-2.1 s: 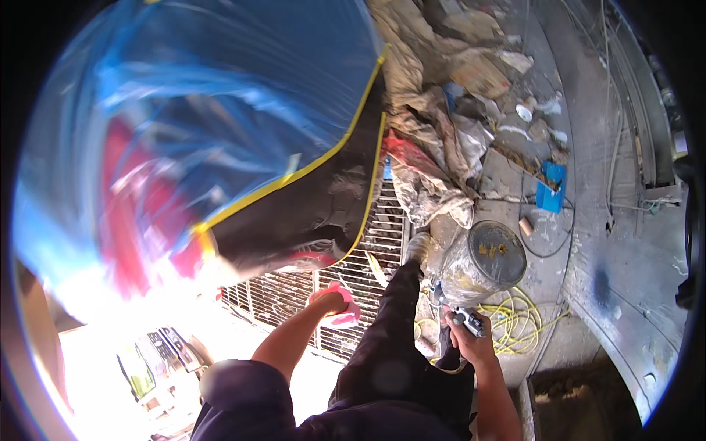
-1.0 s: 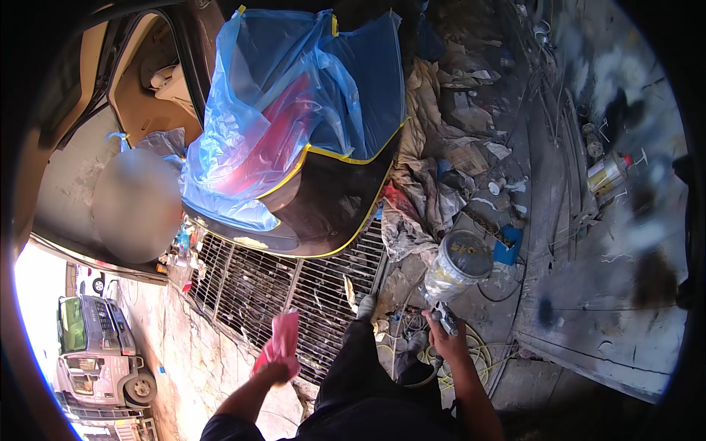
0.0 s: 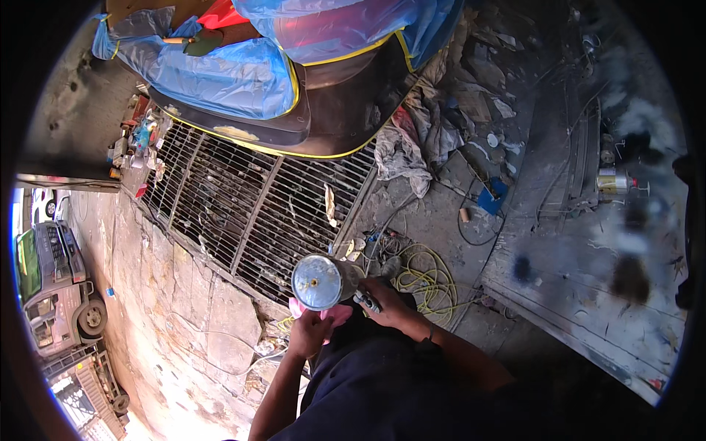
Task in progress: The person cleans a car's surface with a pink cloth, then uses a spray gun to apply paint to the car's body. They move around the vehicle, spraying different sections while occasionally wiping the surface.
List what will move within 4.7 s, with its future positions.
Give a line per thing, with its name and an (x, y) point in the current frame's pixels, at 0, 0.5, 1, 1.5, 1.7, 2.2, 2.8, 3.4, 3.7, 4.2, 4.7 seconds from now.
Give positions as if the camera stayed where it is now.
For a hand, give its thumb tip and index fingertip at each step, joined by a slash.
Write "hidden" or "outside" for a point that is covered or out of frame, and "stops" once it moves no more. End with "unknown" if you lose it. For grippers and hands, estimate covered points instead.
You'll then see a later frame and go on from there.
paint spray gun with cup: (331, 284) (285, 317) (288, 322) (313, 324) (343, 324) (388, 233) (384, 217) (369, 218) (354, 202) (354, 199) (410, 143)
pink cloth: (329, 316) (336, 290) (324, 302) (346, 298) (365, 294) (405, 308) (398, 278) (391, 227) (386, 226) (379, 225) (373, 224)
left hand: (330, 322)/(325, 317) (303, 327)/(307, 315) (307, 333)/(311, 321) (332, 333)/(331, 320) (357, 328)/(351, 317) (408, 330)/(400, 324) (410, 278)/(403, 272) (408, 231)/(404, 225) (399, 212)/(393, 210) (398, 214)/(395, 214) (338, 224)/(346, 224)
right hand: (360, 301)/(357, 282) (326, 326)/(315, 306) (329, 333)/(321, 314) (357, 329)/(349, 315) (384, 321)/(372, 304) (409, 264)/(406, 255) (402, 251)/(402, 250) (400, 227)/(393, 217) (388, 210)/(383, 200) (388, 213)/(382, 201) (407, 175)/(404, 173)

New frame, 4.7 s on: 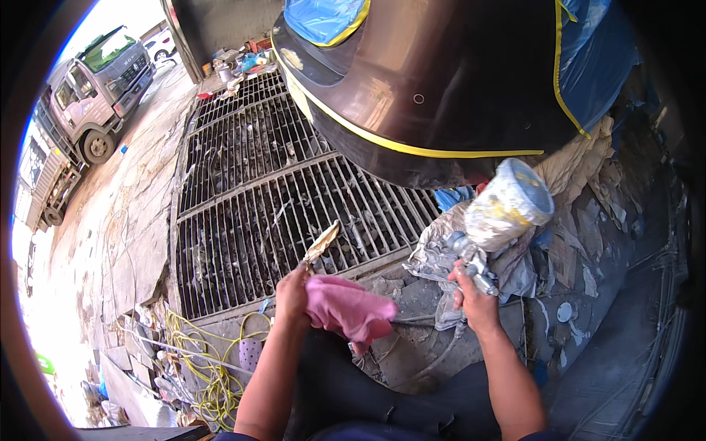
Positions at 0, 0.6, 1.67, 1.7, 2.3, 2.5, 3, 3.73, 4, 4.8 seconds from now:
paint spray gun with cup: (496, 220) (558, 237) (559, 229) (558, 228) (526, 234) (521, 231) (507, 225) (516, 231) (522, 233) (446, 180)
pink cloth: (349, 309) (323, 146) (407, 268) (403, 267) (388, 281) (377, 281) (385, 288) (393, 234) (381, 232) (385, 220)
left hand: (300, 263)/(311, 274) (322, 129)/(326, 125) (384, 311)/(379, 305) (377, 312)/(372, 304) (347, 299)/(339, 298) (345, 284)/(338, 284) (360, 293)/(350, 291) (379, 175)/(374, 171) (403, 186)/(397, 181) (373, 188)/(369, 177)
right hand: (458, 271)/(455, 266) (510, 281)/(503, 275) (523, 262)/(521, 256) (521, 259)/(519, 253) (491, 261)/(488, 262) (486, 264)/(484, 257) (474, 265)/(471, 256) (482, 271)/(479, 264) (490, 270)/(485, 266) (421, 236)/(415, 228)

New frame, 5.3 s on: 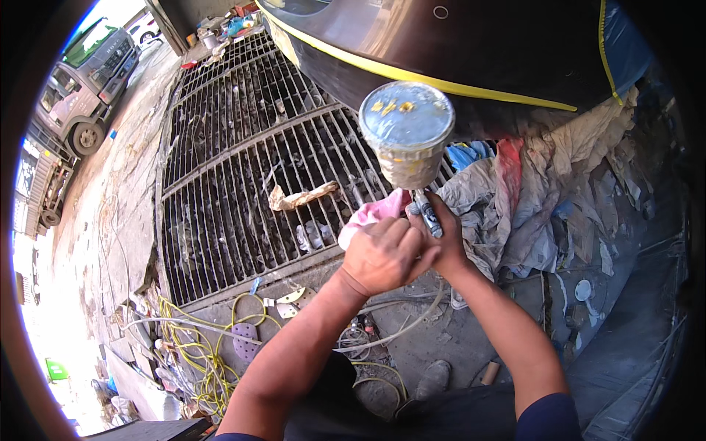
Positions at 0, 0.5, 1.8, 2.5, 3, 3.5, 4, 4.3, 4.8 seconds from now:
paint spray gun with cup: (409, 149) (385, 150) (442, 109) (470, 149) (489, 163) (482, 161) (477, 162) (477, 161) (524, 163)
pink cloth: (373, 216) (341, 258) (361, 213) (370, 152) (306, 105) (303, 121) (280, 99) (342, 142) (373, 146)
left hand: (429, 237)/(408, 234) (409, 251)/(404, 242) (325, 171)/(325, 156) (408, 147)/(402, 141) (336, 98)/(335, 94) (340, 102)/(340, 102) (314, 83)/(312, 74) (381, 140)/(386, 130) (362, 130)/(354, 120)
right hand: (412, 215)/(417, 196) (397, 223)/(402, 198) (427, 190)/(428, 187) (435, 211)/(429, 204) (445, 217)/(440, 213) (439, 214)/(434, 210) (435, 215)/(430, 211) (433, 214)/(429, 207) (462, 210)/(456, 200)

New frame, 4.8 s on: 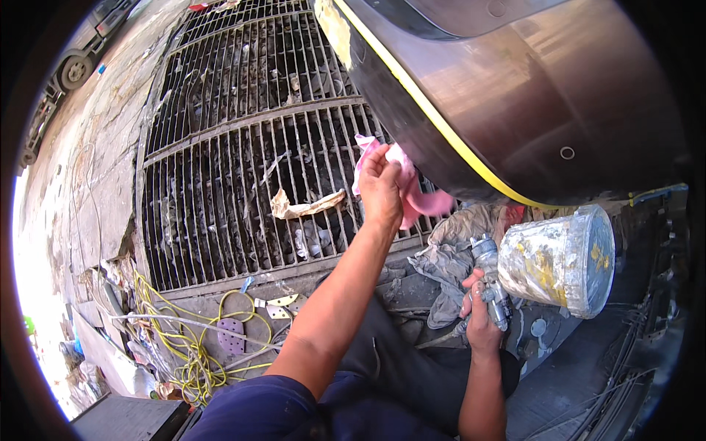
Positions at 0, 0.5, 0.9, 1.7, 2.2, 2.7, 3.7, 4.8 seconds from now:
paint spray gun with cup: (541, 267) (534, 258) (530, 246) (558, 254) (604, 265) (568, 274) (520, 294) (530, 353)
pink cloth: (404, 182) (390, 185) (375, 176) (350, 134) (388, 280) (350, 300) (333, 303) (329, 301)
left hand: (397, 162)/(390, 145) (454, 217)/(451, 200) (413, 177)/(409, 162) (421, 150)/(409, 130) (342, 258)/(345, 256) (323, 326)/(316, 305) (297, 319)/(298, 307) (301, 321)/(289, 301)
right hand: (477, 287)/(473, 273) (472, 289)/(470, 277) (472, 284)/(472, 270) (496, 282)/(493, 268) (561, 277)/(554, 272) (531, 284)/(527, 284) (477, 325)/(475, 318) (486, 373)/(483, 363)

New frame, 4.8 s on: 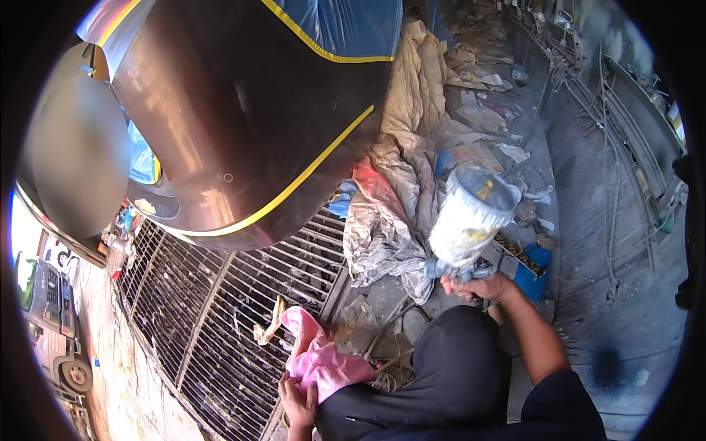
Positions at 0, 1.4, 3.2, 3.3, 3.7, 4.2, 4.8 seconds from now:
paint spray gun with cup: (467, 228) (420, 219) (367, 235) (369, 234) (376, 230) (456, 206) (444, 216)
pink cloth: (320, 358) (422, 319) (412, 313) (413, 312) (412, 315) (401, 326) (383, 306)
left hand: (314, 385)/(298, 379) (432, 275)/(420, 272) (413, 283)/(403, 287) (413, 284)/(402, 287) (414, 282)/(401, 286) (406, 307)/(393, 310) (442, 274)/(429, 272)
right hand: (452, 284)/(444, 282) (433, 276)/(429, 252) (412, 286)/(401, 268) (413, 285)/(401, 266) (412, 286)/(401, 266) (441, 260)/(441, 254) (441, 274)/(434, 262)

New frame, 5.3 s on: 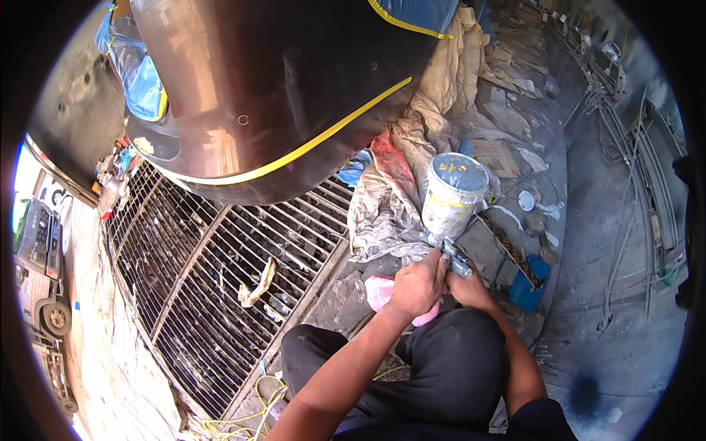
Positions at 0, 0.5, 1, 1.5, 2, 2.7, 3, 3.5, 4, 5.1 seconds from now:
paint spray gun with cup: (451, 206) (454, 204) (455, 206) (452, 205) (452, 206) (454, 207) (482, 180) (522, 133) (477, 189) (509, 108)
pink cloth: (384, 294) (383, 296) (382, 298) (380, 297) (379, 295) (380, 291) (400, 303) (320, 327) (323, 327) (316, 329)
left hand: (446, 260)/(436, 264) (449, 261)/(438, 259) (450, 260)/(438, 262) (448, 266)/(437, 261) (445, 273)/(438, 263) (440, 271)/(441, 260) (388, 285)/(376, 277) (299, 340)/(290, 339) (316, 349)/(298, 340) (309, 352)/(290, 345)
right hand: (441, 270)/(438, 260) (440, 266)/(438, 256) (445, 265)/(442, 251) (445, 268)/(441, 253) (441, 269)/(439, 260) (440, 274)/(442, 256) (456, 229)/(451, 223) (485, 167)/(484, 174) (442, 248)/(440, 244) (477, 146)/(477, 157)

